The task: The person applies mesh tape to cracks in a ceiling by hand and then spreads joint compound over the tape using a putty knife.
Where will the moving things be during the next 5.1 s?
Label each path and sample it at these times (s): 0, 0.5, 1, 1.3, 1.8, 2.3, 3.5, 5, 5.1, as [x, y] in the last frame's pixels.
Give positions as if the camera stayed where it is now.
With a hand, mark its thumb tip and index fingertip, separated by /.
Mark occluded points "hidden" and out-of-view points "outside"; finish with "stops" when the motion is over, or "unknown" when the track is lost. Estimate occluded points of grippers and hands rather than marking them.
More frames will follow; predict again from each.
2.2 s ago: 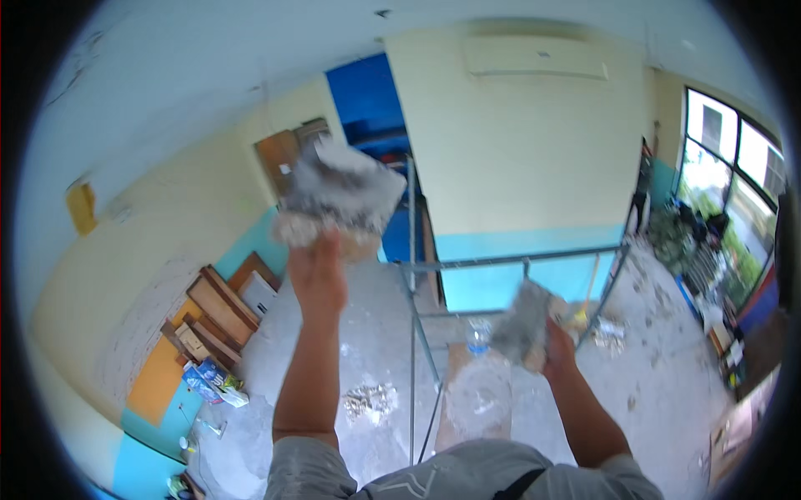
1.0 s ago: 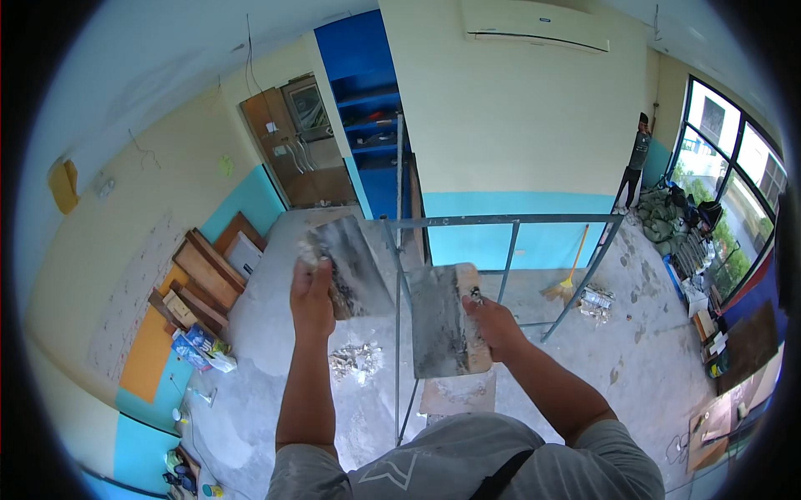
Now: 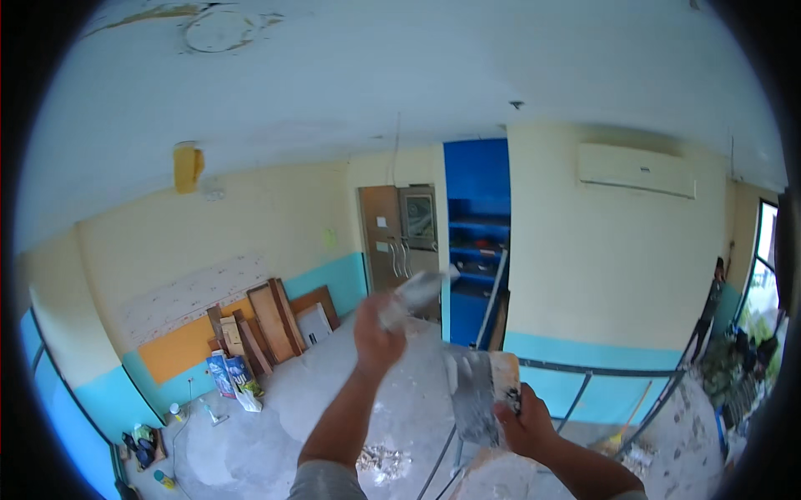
small putty knife: [414, 295] [277, 70] [294, 33] [327, 73] [301, 46] [281, 50] [516, 326] [467, 491] [484, 478]
wide wooden-handled putty knife: [483, 395] [624, 365] [692, 434] [699, 448] [692, 453] [679, 446] [596, 449] [543, 494] [553, 488]
left hand: [398, 312]/[390, 300] [263, 76]/[274, 71] [288, 42]/[301, 35] [316, 77]/[319, 76] [286, 50]/[293, 60] [273, 59]/[283, 63] [518, 316]/[516, 319] [467, 493]/[458, 487] [476, 491]/[478, 479]
right hand: [498, 406]/[506, 390] [637, 362]/[642, 355] [708, 431]/[715, 425] [710, 449]/[714, 448] [696, 457]/[702, 458] [681, 452]/[688, 446] [619, 435]/[605, 436] [565, 483]/[555, 485] [574, 478]/[568, 478]

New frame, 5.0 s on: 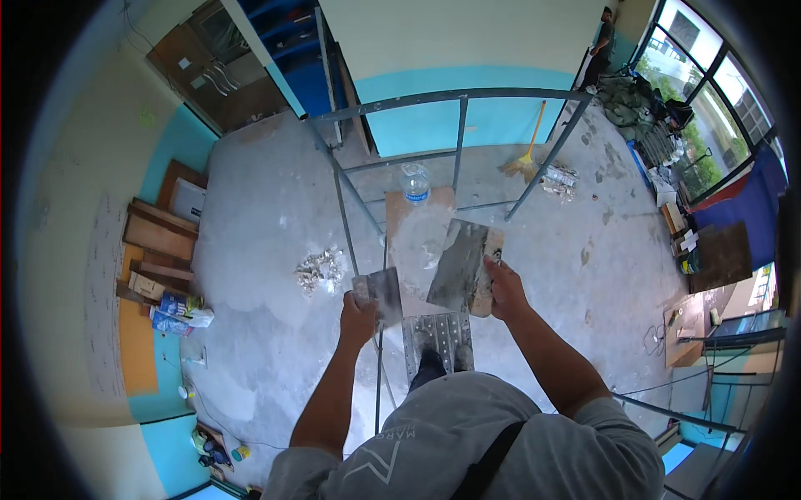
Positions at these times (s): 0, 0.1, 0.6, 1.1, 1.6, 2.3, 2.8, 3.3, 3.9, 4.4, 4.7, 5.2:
small putty knife: [378, 297] [383, 283] [356, 247] [374, 267] [420, 290] [360, 407] [359, 432] [355, 462] [369, 479] outside outside outside
wide wooden-handled putty knife: [467, 266] [474, 258] [442, 276] [463, 248] [468, 251] [524, 315] [457, 305] [432, 299] stops
left hand: [379, 302]/[367, 296] [383, 304]/[376, 287] [338, 243]/[340, 239] [370, 286]/[357, 275] [406, 322]/[424, 304] [358, 414]/[354, 409] [354, 430]/[354, 433] [350, 459]/[349, 459] [367, 479]/[365, 479] [396, 495]/[399, 493] [429, 497]/[431, 497] outside
right hand: [485, 259]/[473, 261] [493, 251]/[486, 250] [461, 266]/[451, 272] [499, 246]/[485, 246] [498, 263]/[495, 256] [541, 311]/[536, 315] [474, 306]/[474, 310] outside unknown

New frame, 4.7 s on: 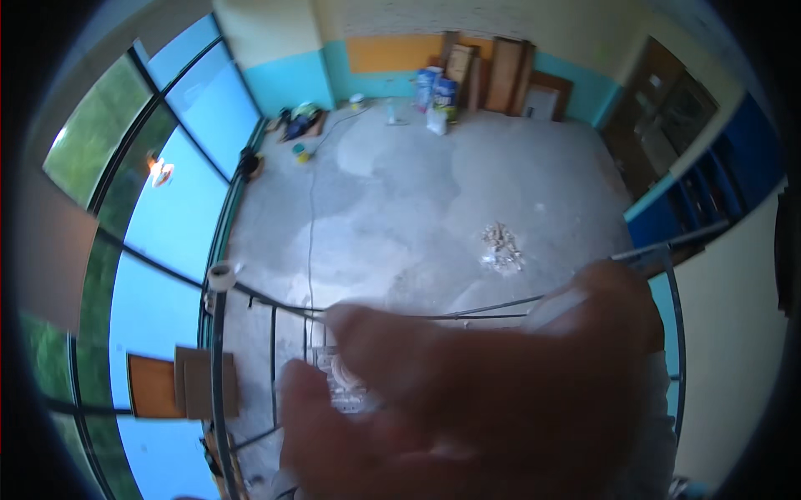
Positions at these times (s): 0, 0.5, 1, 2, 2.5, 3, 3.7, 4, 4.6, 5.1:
small putty knife: [311, 356] [282, 377] [228, 284] [333, 274] [428, 291] [448, 298] [383, 266] [364, 254] [419, 84] outside
roll of white mesh tape: [222, 276] [222, 276] [222, 276] [360, 197] [507, 218] [509, 225] [468, 208] [462, 178] outside hidden
left hand: [319, 377]/[316, 377] [267, 367]/[264, 367] [238, 299]/[223, 278] [338, 231]/[338, 208] [459, 244]/[457, 221] [470, 257]/[466, 224] [424, 206]/[428, 197] [401, 231]/[415, 171] [464, 71]/[455, 16] unknown
right hand: [369, 491]/[329, 493] [232, 435]/[204, 439] [399, 240]/[411, 247] [426, 225]/[451, 193] [505, 222]/[500, 200] [511, 218]/[499, 204] [477, 217]/[481, 189] [470, 188]/[479, 175] outside unknown

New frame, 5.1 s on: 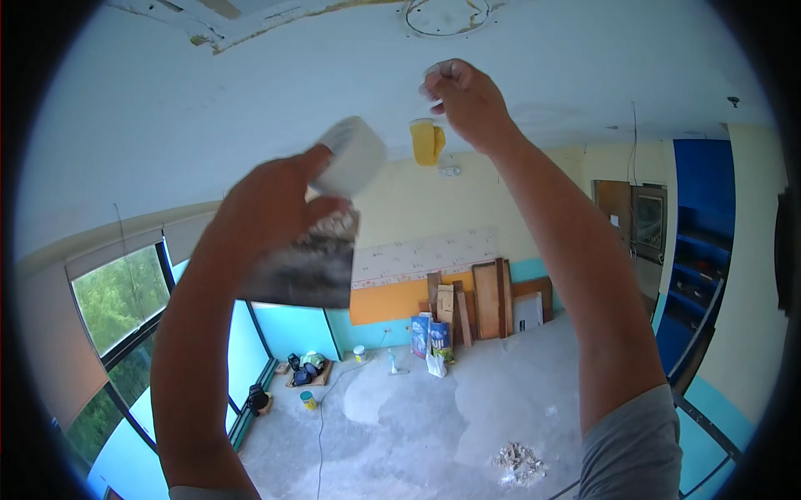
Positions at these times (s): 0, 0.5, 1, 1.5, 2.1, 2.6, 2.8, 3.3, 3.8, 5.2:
small putty knife: [307, 262] [257, 152] [186, 179] [187, 176] [184, 172] [237, 320] [290, 427] [312, 488] [294, 492] [278, 469]
roll of white mesh tape: [347, 157] [275, 57] [183, 97] [185, 89] [157, 110] [254, 258] [312, 393] [347, 486] [336, 491] [338, 496]
left hand: [325, 206]/[305, 163] [285, 90]/[254, 63] [196, 120]/[175, 107] [191, 111]/[168, 97] [177, 110]/[157, 103] [254, 270]/[236, 264] [306, 395]/[297, 400] [335, 482]/[341, 488] [314, 480]/[329, 494] [310, 495]/[316, 488]
right hand: [427, 79]/[421, 81] [447, 23]/[438, 25] [531, 27]/[527, 28] [541, 28]/[538, 28] [526, 33]/[526, 33] [510, 155]/[509, 159] [509, 298]/[489, 305] [359, 471]/[368, 476] [338, 483]/[340, 473] [339, 490]/[332, 469]

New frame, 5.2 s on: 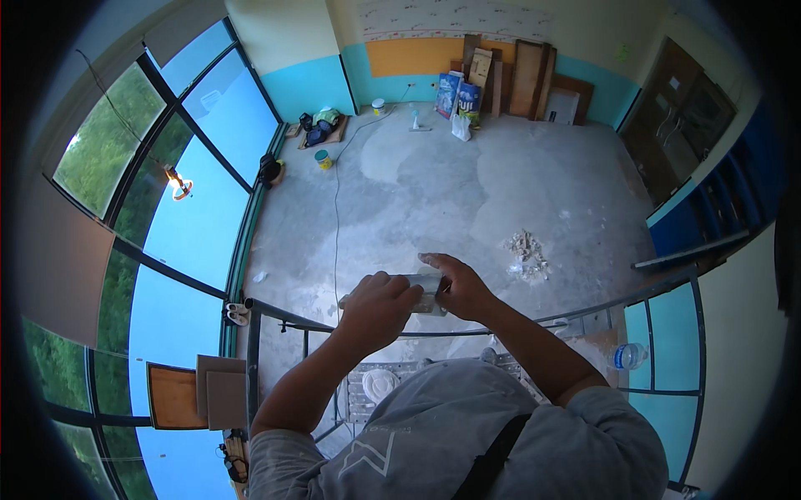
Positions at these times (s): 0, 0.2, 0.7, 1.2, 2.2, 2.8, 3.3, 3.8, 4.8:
small putty knife: [407, 292] [354, 294] [371, 298] [246, 313] [239, 301] stops
roll of white mesh tape: [433, 297] [427, 299] [417, 304] [456, 307] [420, 297] [437, 302] [374, 298] [232, 291] [237, 300]
left hand: [408, 306]/[417, 294] [378, 292]/[381, 291] [387, 304]/[394, 295] [241, 312]/[244, 313] [265, 307]/[237, 304] [279, 320]/[256, 299] [384, 322]/[372, 298] [245, 304]/[240, 297] [283, 290]/[260, 278]
right hand: [434, 288]/[424, 257] [429, 298]/[422, 264] [418, 296]/[411, 259] [461, 291]/[464, 255] [430, 281]/[438, 251] [447, 289]/[453, 259] [388, 278]/[399, 253] [450, 217]/[336, 207] [568, 266]/[289, 164]

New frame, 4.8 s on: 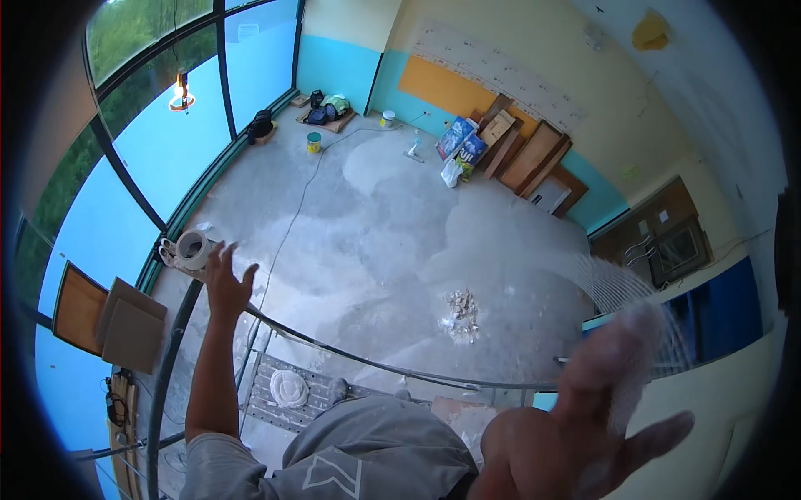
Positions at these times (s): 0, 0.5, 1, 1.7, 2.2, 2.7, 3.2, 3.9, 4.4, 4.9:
strip of mesh tape: [632, 306] [556, 288] [581, 332] hidden hidden [711, 188] hidden hidden hidden hidden
left hand: [251, 267]/[232, 244] [535, 396]/[568, 342] [643, 366]/[647, 346] [492, 164]/[487, 146] [561, 253]/[559, 219] [699, 219]/[700, 172] [729, 89]/[727, 72] unknown
right hand: [697, 402]/[627, 288] [608, 298]/[560, 260] [608, 308]/[578, 285] [629, 303]/[623, 289] [694, 193]/[689, 182] [709, 260]/[701, 253] unknown

